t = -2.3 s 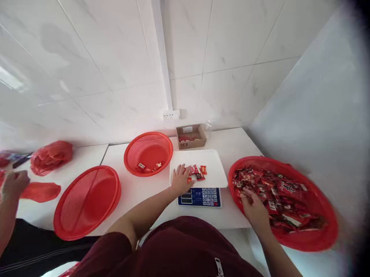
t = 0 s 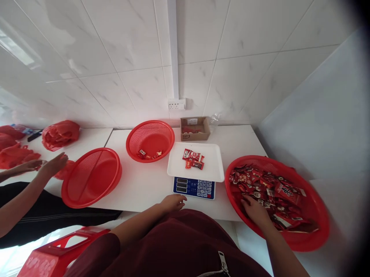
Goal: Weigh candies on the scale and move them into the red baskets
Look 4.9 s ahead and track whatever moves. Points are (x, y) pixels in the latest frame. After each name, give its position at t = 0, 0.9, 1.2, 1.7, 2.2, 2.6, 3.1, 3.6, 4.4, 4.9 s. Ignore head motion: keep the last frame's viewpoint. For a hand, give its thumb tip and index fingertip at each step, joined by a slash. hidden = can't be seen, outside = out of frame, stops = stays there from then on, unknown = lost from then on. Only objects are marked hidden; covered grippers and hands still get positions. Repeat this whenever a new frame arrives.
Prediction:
red plastic basket: (150, 141) (150, 141) (150, 141) (150, 141) (150, 141) (146, 148) (94, 192) stops
red plastic basket: (92, 177) (92, 177) (92, 177) (92, 177) (92, 177) (92, 177) (103, 147) (139, 139) (141, 141) (141, 141)
left hand: (183, 205)/(187, 201) (168, 200)/(173, 197) (169, 199)/(175, 196) (163, 184)/(167, 180) (135, 153)/(118, 150) (128, 155)/(115, 147) (118, 158)/(122, 149) (132, 159)/(138, 154) (199, 172)/(198, 152) (195, 162)/(194, 156)
right hand: (242, 199)/(240, 196) (216, 173)/(215, 171) (206, 175)/(205, 170) (223, 190)/(231, 182) (223, 191)/(231, 186) stops

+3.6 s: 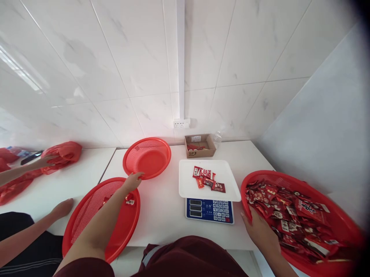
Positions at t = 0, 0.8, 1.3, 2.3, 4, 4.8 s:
bunch of red and white candies: (203, 174) (208, 177) (203, 177) (152, 165) stops
left hand: (139, 179)/(146, 174) (214, 191)/(208, 169) (207, 180)/(205, 174) (200, 172)/(198, 164) (174, 187)/(176, 184) (187, 199)/(189, 199)

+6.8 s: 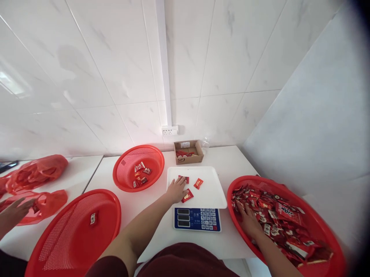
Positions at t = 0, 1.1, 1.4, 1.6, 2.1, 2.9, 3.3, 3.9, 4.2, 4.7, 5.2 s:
red patterned candy packets: hidden hidden hidden hidden (248, 216) (218, 195) (201, 189) (203, 191) (202, 190) (197, 188) (197, 188)
left hand: (188, 191)/(188, 181) (171, 211)/(174, 209) (173, 212)/(177, 209) (171, 212)/(174, 210) (171, 212)/(174, 210) (173, 215)/(177, 213) (167, 218)/(171, 216) (169, 218)/(173, 216) stops
right hand: (237, 217)/(237, 203) (249, 210)/(248, 200) (233, 209)/(230, 198) (235, 211)/(232, 200) (243, 212)/(243, 208) (216, 188)/(217, 189) (204, 184)/(205, 185) (205, 191)/(206, 188) (204, 194)/(203, 188) (200, 197)/(197, 191) (196, 198)/(193, 190)

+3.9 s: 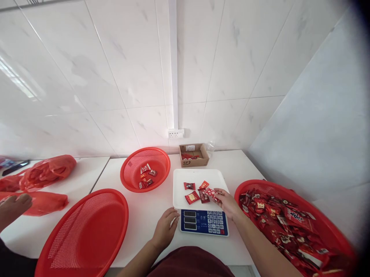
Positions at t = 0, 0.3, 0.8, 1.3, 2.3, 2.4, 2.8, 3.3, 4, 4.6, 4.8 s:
red patterned candy packets: (210, 193) (209, 192) (203, 190) stops
square red candy packet with gold label: hidden hidden hidden hidden hidden hidden hidden hidden (276, 256) (247, 276) (237, 275)
left hand: (177, 218)/(181, 217) (178, 218)/(182, 216) (177, 219)/(182, 218) (177, 220)/(182, 219) (178, 222)/(182, 221) (179, 223)/(183, 223) (189, 238)/(193, 238) (200, 258)/(204, 254) outside/(246, 269) outside/(246, 271) outside/(236, 270)
right hand: (212, 193)/(214, 190) (211, 196)/(209, 190) (207, 199)/(203, 193) (203, 200)/(199, 192) (216, 196)/(216, 186) (238, 204)/(239, 196) unknown

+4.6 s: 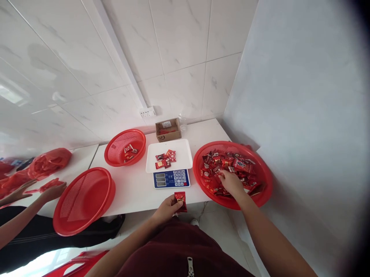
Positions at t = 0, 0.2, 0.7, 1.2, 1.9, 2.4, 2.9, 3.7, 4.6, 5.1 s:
red plastic basket: (125, 147) (125, 147) (125, 147) (125, 147) (125, 147) (125, 147) (125, 147) (125, 147) (125, 147) (112, 152)
bunch of red and white candies: (129, 152) (129, 152) (129, 152) (129, 152) (129, 152) (129, 152) (129, 152) (129, 152) (129, 152) (118, 156)
square red candy packet with gold label: (180, 202) (174, 203) (167, 202) (152, 190) (186, 181) hidden hidden hidden hidden hidden
left hand: (184, 201)/(184, 201) (177, 203)/(178, 202) (170, 201)/(172, 198) (152, 190)/(157, 190) (162, 196)/(163, 196) (159, 201)/(161, 200) (155, 204)/(157, 206) (153, 201)/(151, 203) unknown
right hand: (218, 175)/(216, 172) (207, 175)/(205, 169) (207, 168)/(206, 164) (168, 160)/(171, 154) (189, 182)/(189, 184) (199, 189)/(203, 182) (201, 189)/(204, 182) stops

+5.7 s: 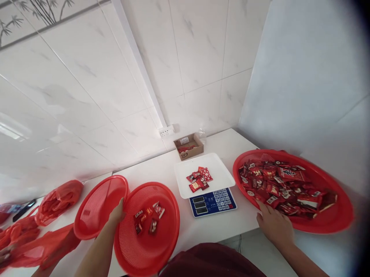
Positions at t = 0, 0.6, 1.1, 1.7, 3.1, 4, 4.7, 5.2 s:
red plastic basket: (102, 206) (137, 175) (151, 177) (151, 177) (151, 177) (151, 177) (150, 176) (153, 175)
red patterned candy packets: (205, 175) (205, 175) (205, 175) (205, 175) (208, 174) (166, 173) (168, 176) (169, 179)
left hand: (124, 210)/(123, 198) (131, 202)/(140, 192) (164, 195)/(169, 183) (195, 184)/(197, 174) (215, 181)/(212, 171) (168, 170)/(167, 170) (171, 180)/(171, 176) (195, 198)/(195, 192)
right hand: (262, 211)/(258, 202) (262, 212)/(257, 201) (262, 211)/(257, 201) (262, 211)/(257, 201) (264, 213)/(256, 200) (264, 212)/(257, 200) (256, 204)/(256, 197) (277, 208)/(273, 198)

